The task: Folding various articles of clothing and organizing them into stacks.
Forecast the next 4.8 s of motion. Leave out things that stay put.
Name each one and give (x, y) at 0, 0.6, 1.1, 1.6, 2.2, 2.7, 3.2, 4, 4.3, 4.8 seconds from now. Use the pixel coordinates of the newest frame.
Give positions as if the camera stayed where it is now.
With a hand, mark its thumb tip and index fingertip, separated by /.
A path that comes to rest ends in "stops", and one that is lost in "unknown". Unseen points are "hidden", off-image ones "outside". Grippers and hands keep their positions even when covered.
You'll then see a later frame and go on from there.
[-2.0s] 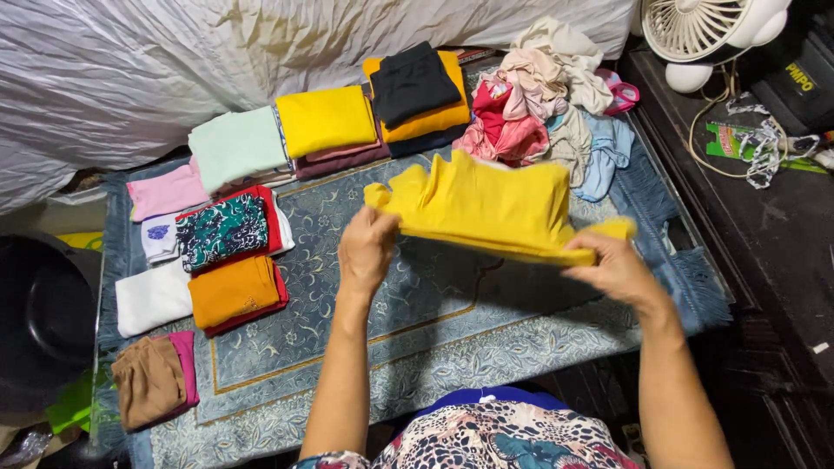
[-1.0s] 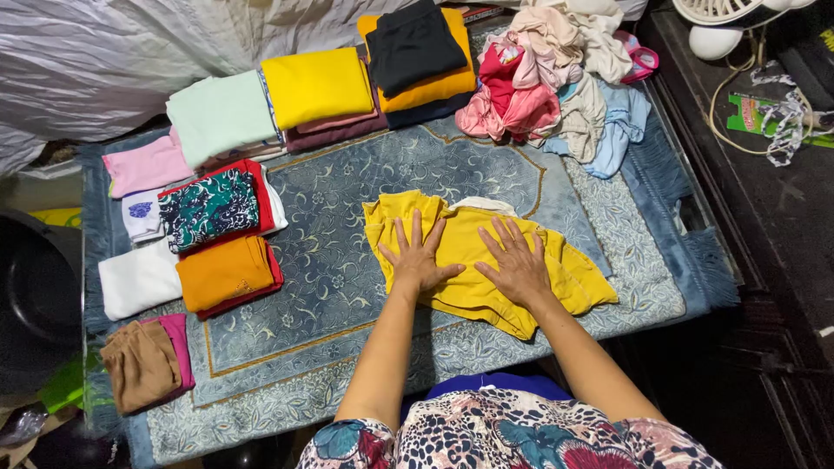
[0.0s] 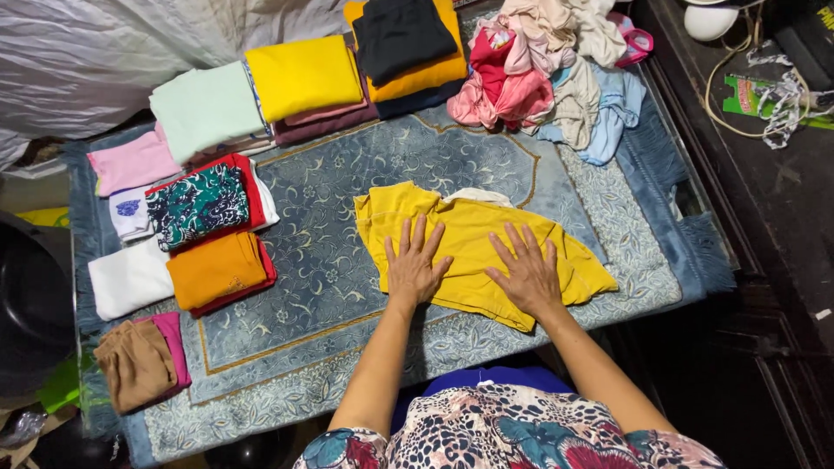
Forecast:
yellow shorts: (474, 255) (474, 256) (474, 256) (487, 255) (430, 102) (433, 217) (440, 236) (436, 231) (441, 225) (459, 258)
left hand: (451, 259)/(441, 224) (452, 241)/(439, 207) (427, 253)/(403, 221) (425, 282)/(395, 277) (350, 132)/(323, 102) (413, 278)/(394, 258) (420, 278)/(397, 263) (387, 246)/(357, 229) (399, 229)/(391, 234) (426, 266)/(426, 260)
right hand: (488, 272)/(493, 235) (481, 256)/(486, 219) (491, 243)/(493, 207) (439, 217)/(447, 181) (470, 65)/(498, 26) (489, 256)/(500, 230) (484, 258)/(491, 230) (447, 260)/(440, 226) (441, 264)/(432, 234) (434, 224)/(400, 209)

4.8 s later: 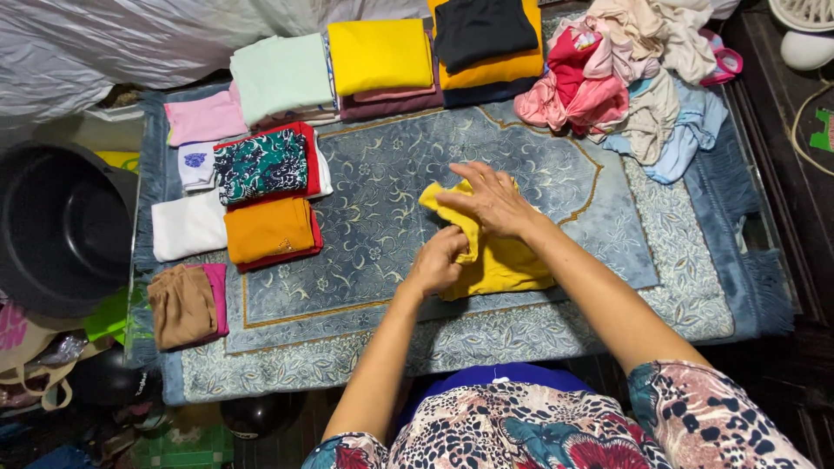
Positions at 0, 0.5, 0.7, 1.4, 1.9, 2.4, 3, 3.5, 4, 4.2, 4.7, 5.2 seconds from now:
yellow shorts: (493, 254) (499, 249) (492, 249) (501, 253) (496, 251) (495, 248) (517, 240) (503, 260) (504, 263) (509, 273) (463, 262) (466, 265)
left hand: (459, 257)/(460, 251) (459, 285)/(459, 269) (456, 279)/(452, 268) (451, 260)/(443, 245) (463, 282)/(453, 267) (445, 267)/(432, 248) (483, 244)/(477, 219) (496, 252)/(482, 256) (494, 244)/(476, 218) (492, 260)/(483, 248) (435, 272)/(418, 249) (437, 284)/(407, 267)
right hand: (472, 217)/(442, 198) (539, 240)/(537, 245) (523, 243)/(513, 226) (476, 298)/(478, 245) (514, 218)/(518, 192) (478, 263)/(486, 225) (513, 264)/(512, 244) (525, 267)/(540, 255) (516, 271)/(542, 235) (527, 272)/(544, 249) (456, 270)/(447, 248) (482, 258)/(499, 227)

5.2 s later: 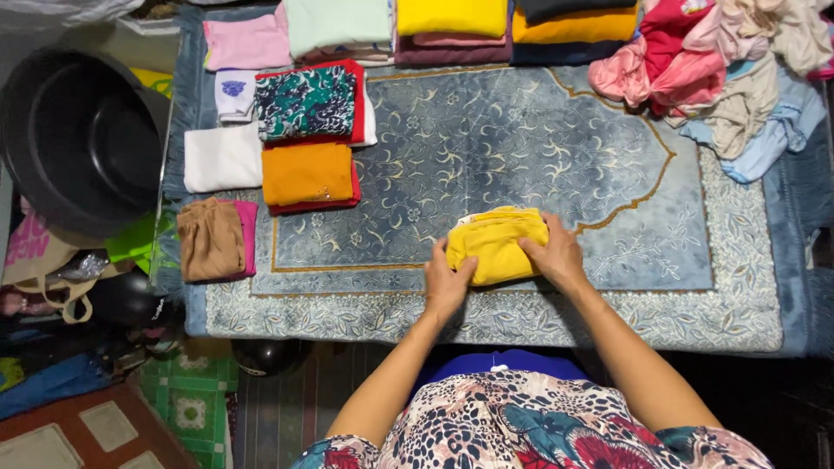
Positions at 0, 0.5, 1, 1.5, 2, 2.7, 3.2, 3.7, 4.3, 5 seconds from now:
yellow shorts: (496, 245) (366, 246) (306, 248) (294, 252) stops
cream and blue underwear: (742, 109) (742, 109) (742, 109) (742, 109) (742, 109) (742, 109) (719, 236) (699, 221) (564, 237) (558, 243)
coral pink underwear: (684, 86) (684, 86) (684, 86) (684, 86) (684, 86) (684, 86) (664, 148) (621, 159) stops
left hand: (471, 260)/(440, 238) (324, 246)/(298, 233) (320, 243)/(295, 225) (376, 245)/(348, 217) (509, 248)/(509, 213) (599, 262)/(611, 224) (711, 229)/(734, 190) (640, 228)/(643, 225) (503, 237)/(489, 218) (520, 241)/(509, 209)
right hand: (521, 241)/(544, 211) (384, 247)/(389, 213) (327, 249)/(326, 216) (464, 230)/(469, 194) (581, 246)/(600, 213) (688, 195)/(702, 167) (749, 252)/(782, 247) (809, 253)/(802, 235) (616, 262)/(612, 250) (568, 314)/(566, 283)

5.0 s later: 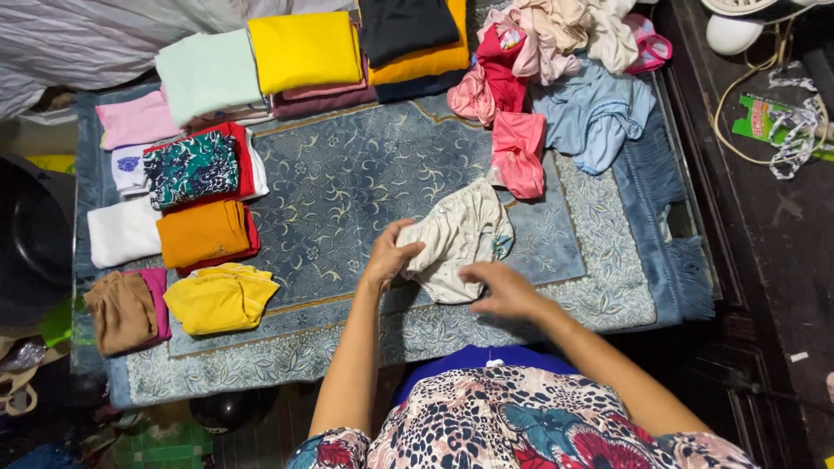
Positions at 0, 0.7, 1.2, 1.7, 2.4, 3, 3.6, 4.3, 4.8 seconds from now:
cream and blue underwear: (456, 241) (456, 243) (442, 223) (455, 224) (462, 225) (459, 240) (457, 240) (447, 233) (436, 248)
left hand: (421, 246)/(409, 217) (402, 263)/(402, 272) (393, 226)/(397, 218) (422, 276)/(421, 273) (424, 225)/(409, 198) (425, 252)/(423, 226) (461, 265)/(451, 211) (462, 266)/(471, 239) (407, 248)/(414, 248)
right hand: (471, 307)/(465, 277) (502, 239)/(511, 222) (497, 214)/(493, 208) (513, 233)/(511, 223) (511, 238)/(524, 216) (501, 227)/(507, 209) (482, 237)/(480, 202) (481, 243)/(482, 229) (431, 254)/(424, 241)

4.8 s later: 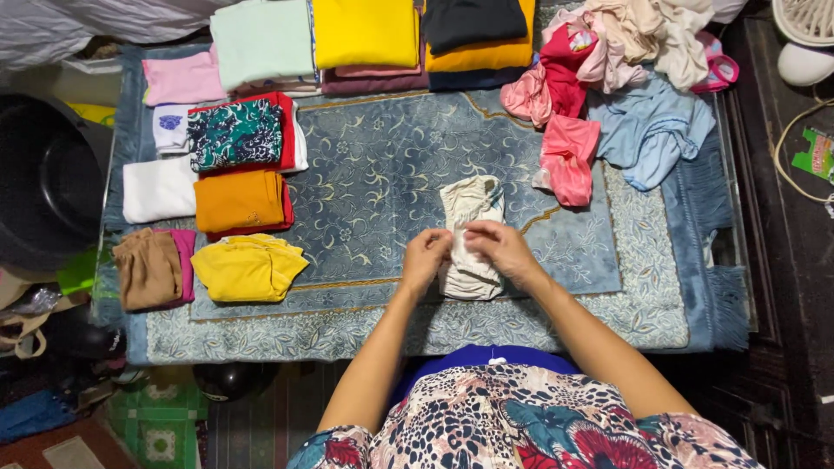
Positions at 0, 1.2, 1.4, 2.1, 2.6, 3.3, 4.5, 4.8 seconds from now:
cream and blue underwear: (472, 237) (477, 230) (476, 230) (490, 247) (500, 251) (497, 251) (485, 245) (458, 255)
left hand: (445, 234)/(451, 235) (458, 262)/(464, 250) (462, 239)/(455, 246) (466, 237)/(442, 228) (486, 220)/(482, 212) (471, 234)/(464, 237) (462, 249)/(451, 238) (438, 263)/(414, 245)
right hand: (471, 243)/(464, 228) (505, 250)/(494, 243) (502, 247)/(502, 247) (510, 238)/(522, 251) (530, 255)/(528, 242) (493, 263)/(492, 227) (510, 249)/(500, 203) (480, 253)/(480, 220)

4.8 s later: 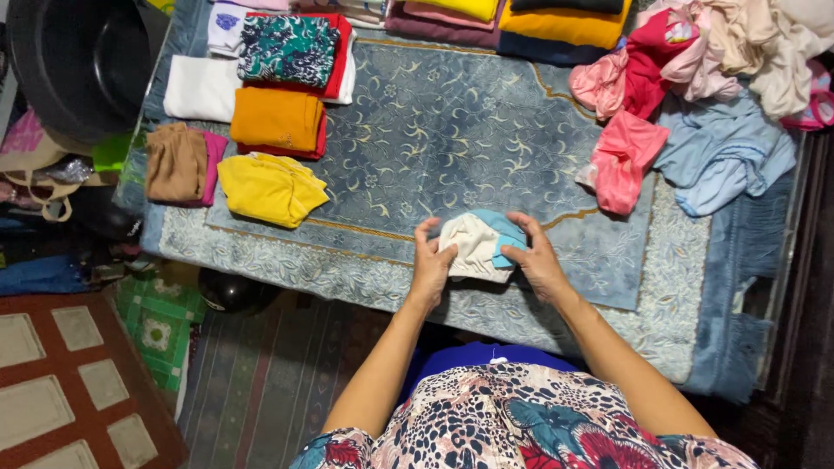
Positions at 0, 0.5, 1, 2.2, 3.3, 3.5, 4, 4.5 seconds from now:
cream and blue underwear: (480, 245) (383, 226) (364, 220) (256, 196) (254, 203) stops
left hand: (456, 247)/(438, 222) (357, 239)/(358, 214) (339, 245)/(335, 215) (227, 214)/(222, 189) (361, 244)/(361, 213) (391, 247)/(392, 215) (498, 268)/(506, 247) (541, 272)/(548, 247)
right hand: (501, 250)/(511, 216) (399, 240)/(402, 210) (382, 228)/(388, 200) (282, 210)/(273, 184) (425, 232)/(425, 206) (482, 239)/(485, 213) (637, 227)/(650, 204) (669, 225)/(669, 208)

